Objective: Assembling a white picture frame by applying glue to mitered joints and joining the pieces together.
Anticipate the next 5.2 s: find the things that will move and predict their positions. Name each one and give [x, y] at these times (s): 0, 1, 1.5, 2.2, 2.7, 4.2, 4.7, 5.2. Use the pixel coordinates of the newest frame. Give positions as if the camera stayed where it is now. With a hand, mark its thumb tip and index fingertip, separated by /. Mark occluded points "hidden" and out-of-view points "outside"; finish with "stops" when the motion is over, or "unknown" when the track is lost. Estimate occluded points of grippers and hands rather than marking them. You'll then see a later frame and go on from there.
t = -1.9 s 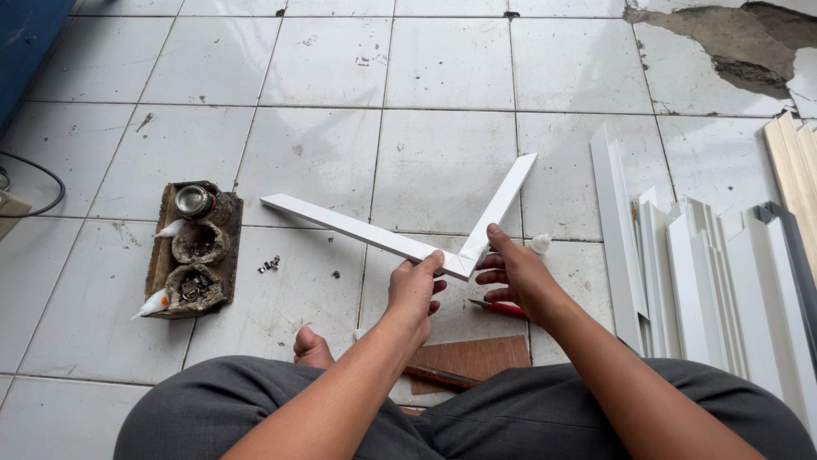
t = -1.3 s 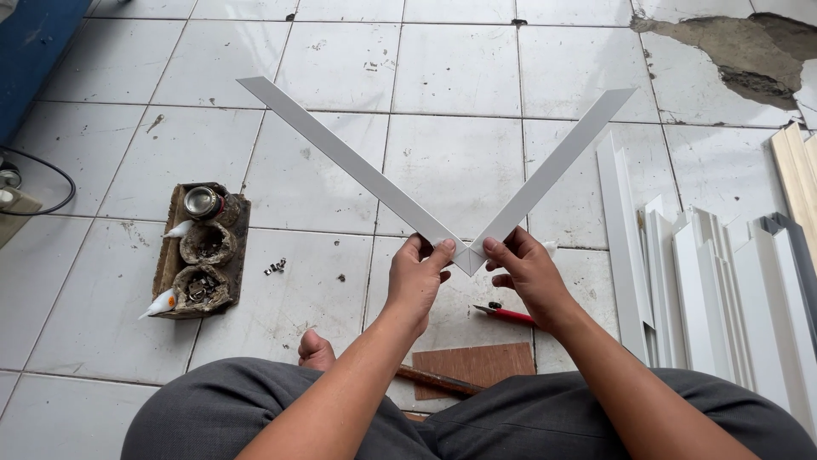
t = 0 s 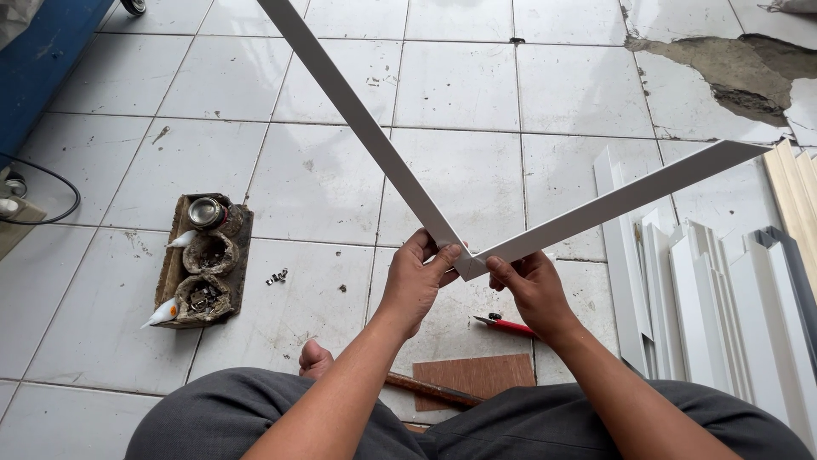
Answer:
small white glue bottle: [545, 258] [545, 258] [545, 258] [545, 258] [545, 258] [518, 277] [509, 275] [508, 275]
left hand: [457, 246]/[450, 234] [449, 250]/[407, 203] [452, 267]/[475, 220] [465, 267]/[460, 243] [460, 271]/[459, 245] [457, 276]/[467, 257] stops
right hand: [494, 264]/[494, 249] [474, 269]/[480, 271] [472, 271]/[481, 274] [465, 274]/[475, 281] [460, 277]/[471, 277] [513, 294]/[500, 283] [499, 293]/[491, 281] [496, 292]/[491, 280]

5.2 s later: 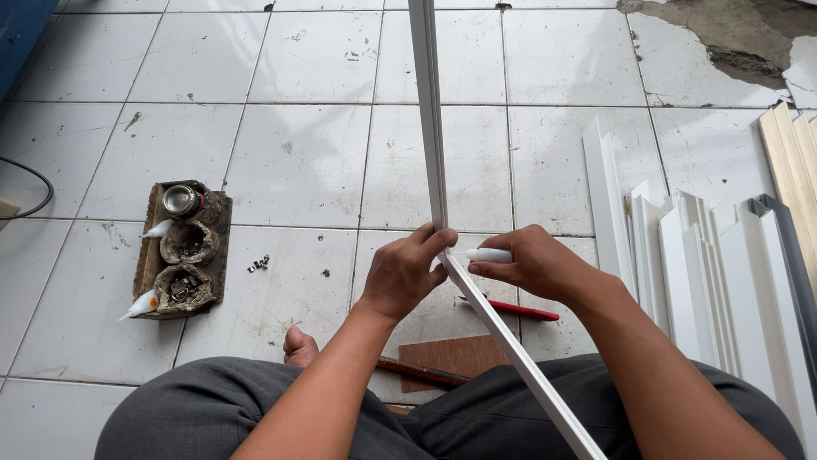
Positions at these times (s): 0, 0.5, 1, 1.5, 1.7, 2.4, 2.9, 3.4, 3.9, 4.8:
white L-shaped picture frame section: [446, 254] [446, 255] [446, 255] [443, 253] [439, 250] [441, 242] [439, 238] [435, 233] [447, 234] [458, 249]
small white glue bottle: [489, 256] [488, 255] [487, 254] [486, 253] [510, 226] [548, 232] stops
left hand: [442, 260]/[453, 238] [441, 260]/[452, 238] [441, 260]/[450, 238] [440, 259]/[450, 238] [438, 257]/[446, 235] [442, 253]/[446, 228] [440, 250]/[444, 225] [438, 246]/[435, 218] [429, 197]/[394, 191] [436, 207]/[426, 218]
right hand: [478, 274]/[474, 261] [476, 274]/[473, 263] [478, 273]/[473, 264] [476, 271]/[474, 266] [499, 225]/[494, 234] [542, 244]/[542, 229] [538, 253]/[538, 231] [478, 288]/[500, 220] [518, 200]/[495, 199] [499, 205]/[488, 213]

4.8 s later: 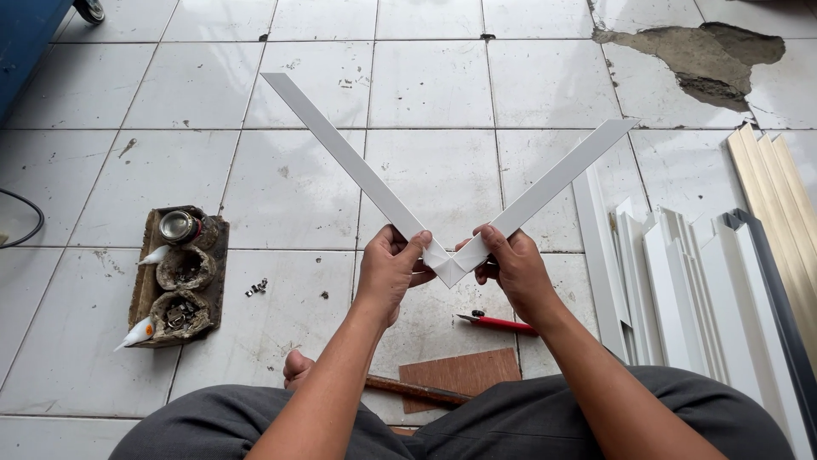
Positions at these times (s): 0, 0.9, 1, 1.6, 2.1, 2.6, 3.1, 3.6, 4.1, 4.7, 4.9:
left hand: [427, 229]/[418, 239] [431, 232]/[421, 242] [434, 233]/[424, 245] [431, 232]/[426, 252] [431, 229]/[429, 251] [434, 233]/[434, 250] [435, 233]/[433, 251] [424, 244]/[423, 261] [419, 241]/[416, 261] stops
right hand: [488, 227]/[477, 234] [491, 224]/[483, 234] [490, 223]/[482, 232] [487, 218]/[478, 227] [488, 220]/[481, 228] [490, 216]/[483, 225] [489, 216]/[482, 228] [472, 232]/[462, 247] [460, 247]/[436, 285] [444, 264]/[443, 283] [435, 283]/[437, 287]

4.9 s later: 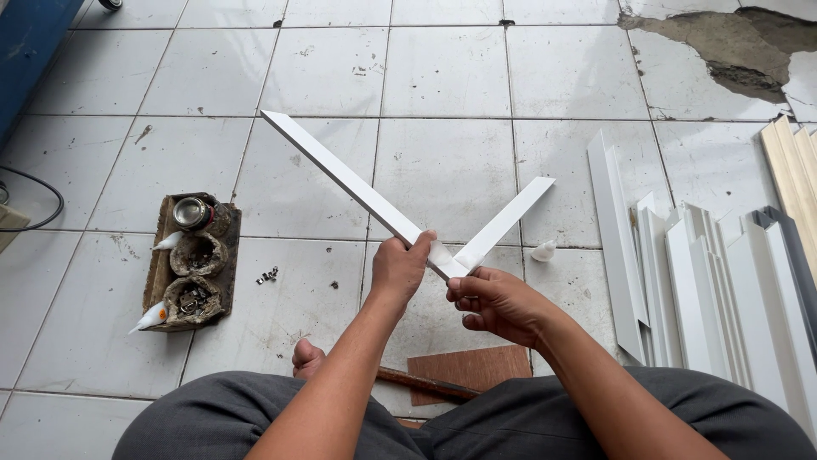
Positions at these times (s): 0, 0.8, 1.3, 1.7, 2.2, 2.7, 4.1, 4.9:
right hand: [450, 282]/[452, 285] [451, 265]/[454, 297] [445, 268]/[443, 288] [423, 293]/[442, 303] [437, 263]/[445, 294] [447, 258]/[442, 285] [454, 263]/[458, 268] [459, 297]/[458, 319]

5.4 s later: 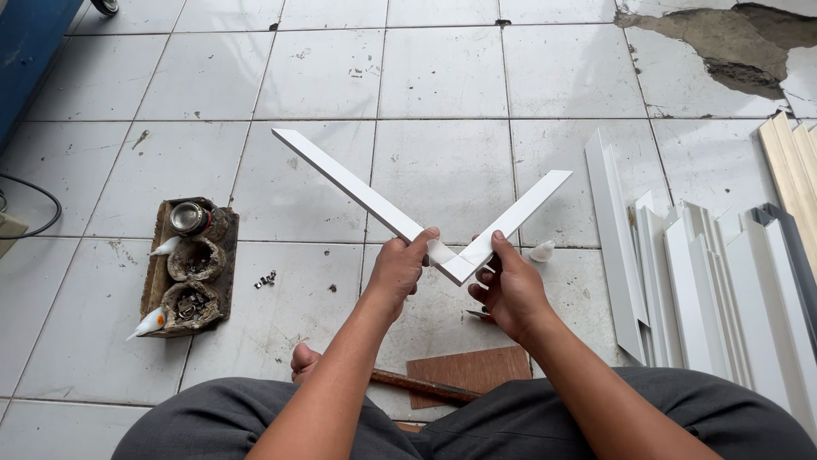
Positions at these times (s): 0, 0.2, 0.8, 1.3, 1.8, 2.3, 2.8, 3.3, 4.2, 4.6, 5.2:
white L-shaped picture frame section: [457, 268] [477, 274] [477, 279] [481, 273] [491, 265] [478, 250] [459, 252] [452, 256] stops
small white glue bottle: [541, 253] [541, 253] [541, 253] [541, 253] [541, 253] [541, 253] [557, 249] [485, 264] stops
left hand: [436, 231]/[432, 258] [455, 230]/[440, 262] [452, 235]/[453, 246] [454, 229]/[447, 259] [426, 222]/[422, 239] [463, 238]/[457, 226] [395, 230]/[393, 227] [394, 234]/[385, 232] stops
right hand: [497, 234]/[475, 241] [523, 219]/[497, 231] [526, 225]/[498, 234] [540, 218]/[505, 234] [534, 214]/[516, 221] [463, 268]/[462, 233] [547, 252]/[548, 245] [477, 281]/[477, 272] [477, 284]/[479, 277] stops

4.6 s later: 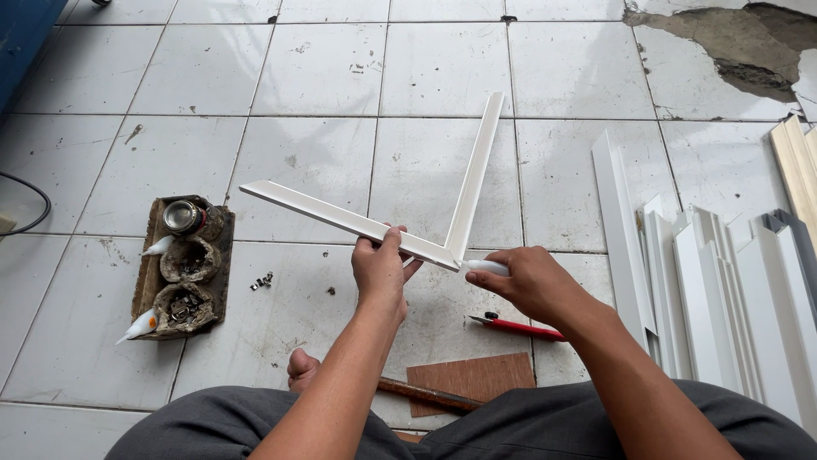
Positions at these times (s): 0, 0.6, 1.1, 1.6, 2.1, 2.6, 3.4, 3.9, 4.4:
small white glue bottle: [488, 267] [488, 266] [488, 267] [564, 220] [556, 236] stops
left hand: [393, 234]/[383, 231] [392, 234]/[383, 231] [392, 235]/[383, 232] [396, 232]/[388, 231] [397, 232]/[389, 231] [396, 233]/[387, 232] [403, 235]/[396, 233] [430, 216]/[412, 205] [408, 219]/[389, 231]
right hand: [474, 281]/[478, 278] [474, 280]/[478, 278] [474, 280]/[477, 279] [555, 226]/[558, 217] [552, 247]/[555, 226] [550, 243]/[557, 219] [456, 247]/[488, 238] [477, 230]/[456, 249] [489, 223]/[461, 235]

